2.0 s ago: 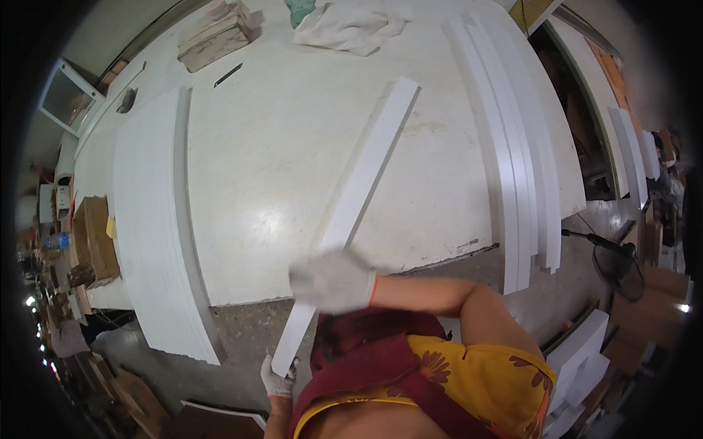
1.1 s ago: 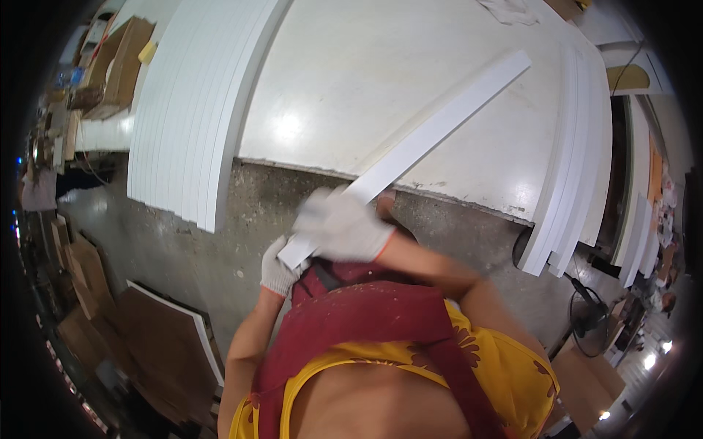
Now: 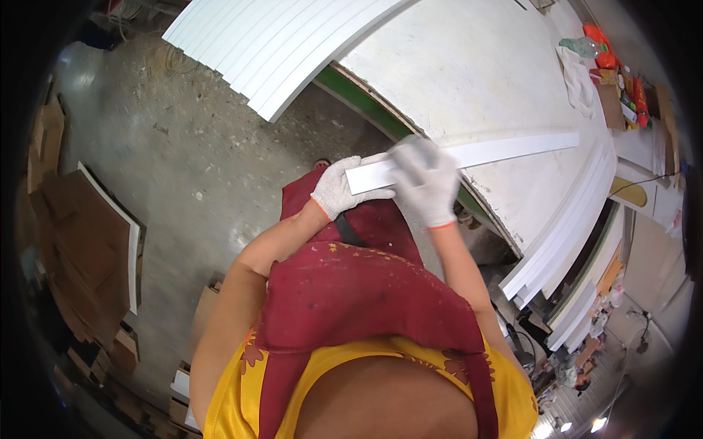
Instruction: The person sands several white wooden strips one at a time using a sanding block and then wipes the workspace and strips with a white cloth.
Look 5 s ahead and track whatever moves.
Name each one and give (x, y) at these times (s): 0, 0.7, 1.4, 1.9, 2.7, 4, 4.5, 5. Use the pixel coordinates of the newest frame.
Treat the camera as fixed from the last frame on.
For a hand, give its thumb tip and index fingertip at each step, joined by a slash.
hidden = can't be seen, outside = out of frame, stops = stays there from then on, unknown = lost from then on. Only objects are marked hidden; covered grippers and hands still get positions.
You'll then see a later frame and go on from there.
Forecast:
white wooden strip: (470, 155) (471, 156) (471, 155) (463, 158) (470, 142) (455, 150) (449, 159) (480, 157)
gray sanding block: (409, 159) (427, 166) (397, 151) (515, 144) (494, 156) (541, 138) (355, 155) (442, 145)
left hand: (363, 165)/(386, 159) (355, 158)/(382, 158) (359, 178)/(364, 156) (347, 181)/(348, 156) (332, 178)/(347, 157) (336, 187)/(343, 184) (327, 192)/(326, 182) (340, 194)/(350, 173)
right hand: (397, 173)/(400, 155) (403, 186)/(407, 165) (384, 173)/(385, 156) (499, 148)/(510, 136) (486, 167)/(496, 145) (530, 137)/(535, 130) (348, 185)/(353, 172) (423, 158)/(427, 150)

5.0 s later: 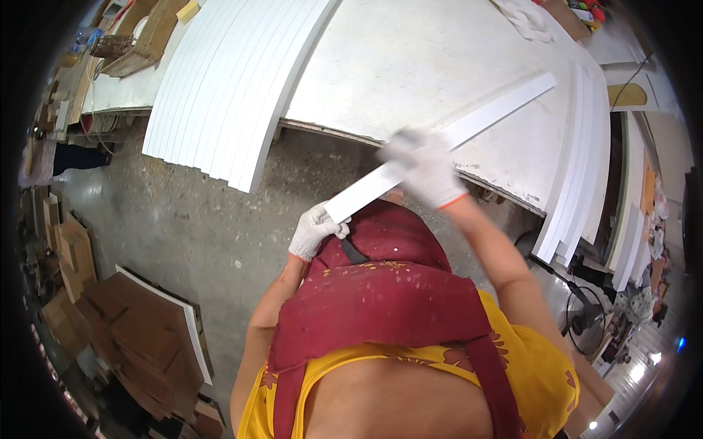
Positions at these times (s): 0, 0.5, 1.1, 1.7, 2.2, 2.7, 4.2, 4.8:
white wooden strip: (453, 136) (432, 146) (428, 138) (431, 133) (420, 141) (420, 130) (408, 151) (388, 161)
gray sanding block: (402, 146) (483, 111) (364, 178) (366, 173) (523, 71) (534, 63) (508, 61) (400, 136)
left hand: (340, 227)/(343, 204) (333, 202)/(341, 188) (327, 195)/(346, 192) (349, 219)/(358, 188) (318, 255)/(325, 228) (295, 256)/(309, 234) (301, 245)/(303, 227) (316, 233)/(316, 213)
right hand: (390, 167)/(391, 158) (466, 119)/(472, 109) (365, 204)/(361, 189) (362, 201)/(357, 178) (515, 76)/(520, 65) (531, 61)/(534, 56) (499, 68)/(501, 58) (389, 155)/(389, 138)

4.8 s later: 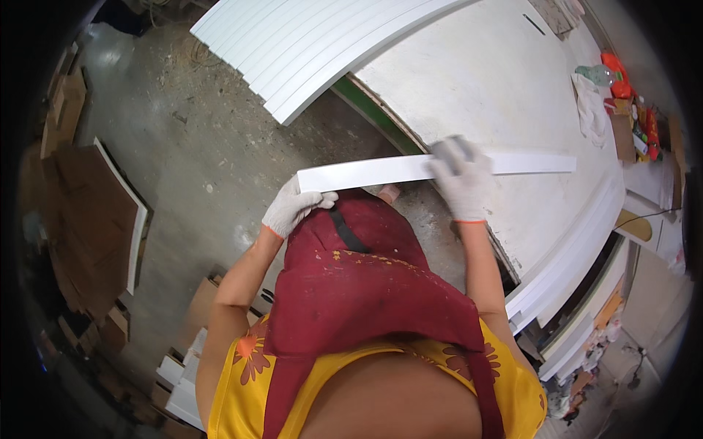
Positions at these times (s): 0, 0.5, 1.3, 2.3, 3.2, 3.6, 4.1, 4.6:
white wooden strip: (423, 167) (446, 168) (452, 170) (457, 163) (449, 155) (464, 145) (455, 146) (463, 147)
gray sanding block: (450, 153) (359, 155) (523, 166) (373, 158) (495, 138) (558, 145) (581, 150) (433, 175)
left hand: (321, 195)/(329, 177) (344, 186)/(350, 166) (337, 154)/(355, 160) (338, 154)/(356, 166) (334, 203)/(351, 192) (339, 193)/(351, 182) (337, 197)/(349, 181) (345, 200)/(365, 186)
right hand: (432, 163)/(439, 149) (349, 177)/(351, 155) (504, 167)/(515, 156) (356, 178)/(363, 169) (488, 146)/(488, 136) (548, 143)/(554, 139) (574, 145)/(580, 146) (417, 202)/(426, 187)

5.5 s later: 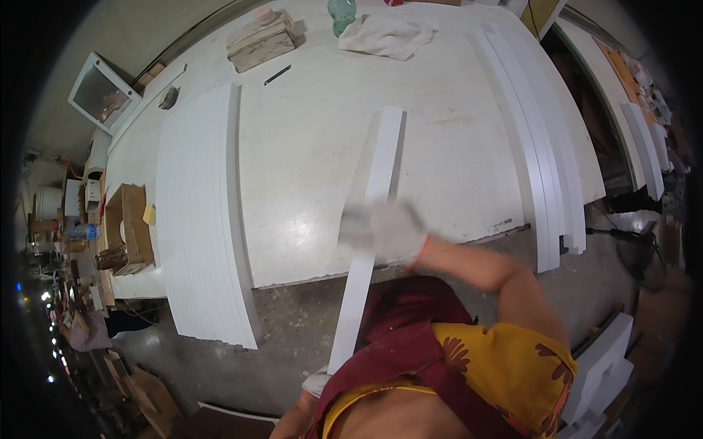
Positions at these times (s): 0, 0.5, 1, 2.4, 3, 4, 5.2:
white wooden strip: (364, 255) (366, 247) (366, 249) (354, 261) (368, 241) (237, 235) (237, 229)
gray sanding block: (355, 227) (422, 98) (390, 175) (442, 169) (432, 180) (429, 180) (470, 215)
left hand: (335, 374)/(348, 365) (330, 378)/(343, 369) (335, 377)/(349, 366) (325, 348)/(335, 332) (352, 337)/(351, 306) (262, 272)/(243, 249) (260, 239)/(230, 221)
right hand: (355, 240)/(348, 228) (400, 109)/(403, 97) (389, 193)/(381, 174) (433, 178)/(440, 157) (421, 192)/(430, 174) (423, 192)/(429, 172) (464, 219)/(473, 196)

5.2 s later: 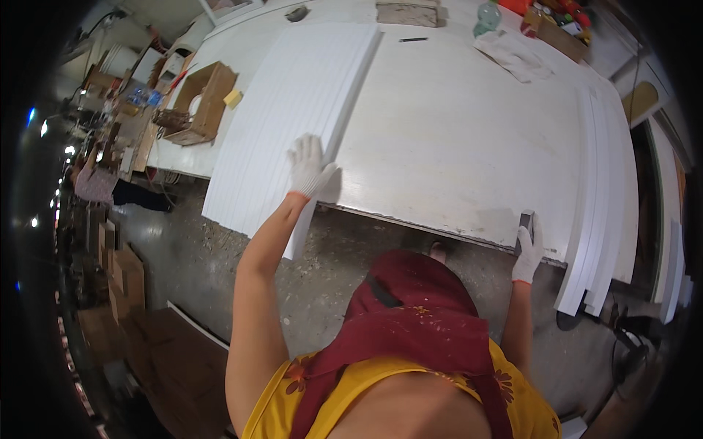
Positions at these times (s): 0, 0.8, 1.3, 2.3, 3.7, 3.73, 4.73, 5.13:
gray sanding block: (525, 228) (529, 291) (562, 315) (514, 237) (500, 139) (482, 154) (438, 198) (372, 262)
white wooden strip: (585, 203) (585, 203) (585, 209) (492, 174) (458, 201) (455, 203) (450, 207) (454, 199)
left hand: (333, 166)/(313, 138) (435, 271)/(445, 260) (458, 279)/(468, 273) (411, 210)/(437, 224) (350, 274)/(372, 279) (352, 274)/(374, 280) (378, 247)/(407, 241) (383, 250)/(400, 237)
right hand: (520, 228)/(533, 214) (537, 294)/(538, 280) (575, 327)/(573, 311) (494, 257)/(507, 224) (490, 149)/(492, 133) (476, 165)/(476, 146) (423, 208)/(428, 197) (371, 282)/(358, 267)

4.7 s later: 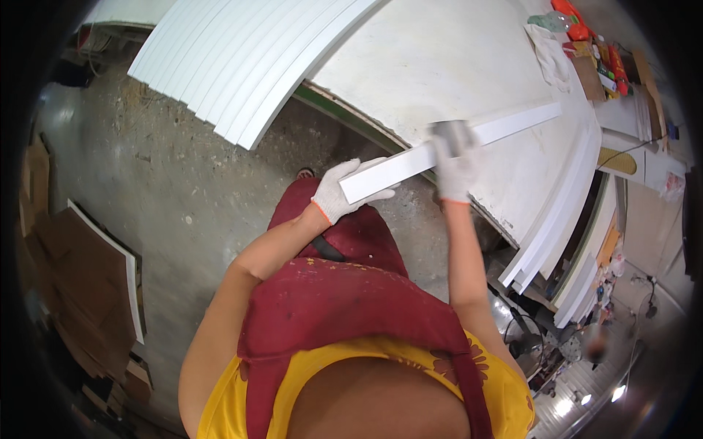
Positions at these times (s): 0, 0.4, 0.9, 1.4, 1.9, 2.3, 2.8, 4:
gray sanding block: (450, 137) (354, 176) (378, 165) (371, 204) (352, 190) (498, 134) (372, 180) (435, 145)
white wooden strip: (445, 148) (452, 142) (459, 140) (459, 141) (462, 138) (461, 143) (468, 151) (453, 147)
left hand: (356, 158)/(387, 162) (362, 163)/(380, 155) (372, 177)/(380, 159) (377, 163)/(393, 155) (368, 160)/(388, 154) (365, 158)/(395, 163) (365, 158)/(381, 164) (303, 186)/(320, 193)
right hand: (430, 138)/(439, 130) (342, 199)/(337, 177) (364, 185)/(367, 162) (363, 225)/(360, 203) (344, 206)/(345, 180) (487, 130)/(502, 122) (357, 200)/(363, 173) (413, 163)/(422, 140)

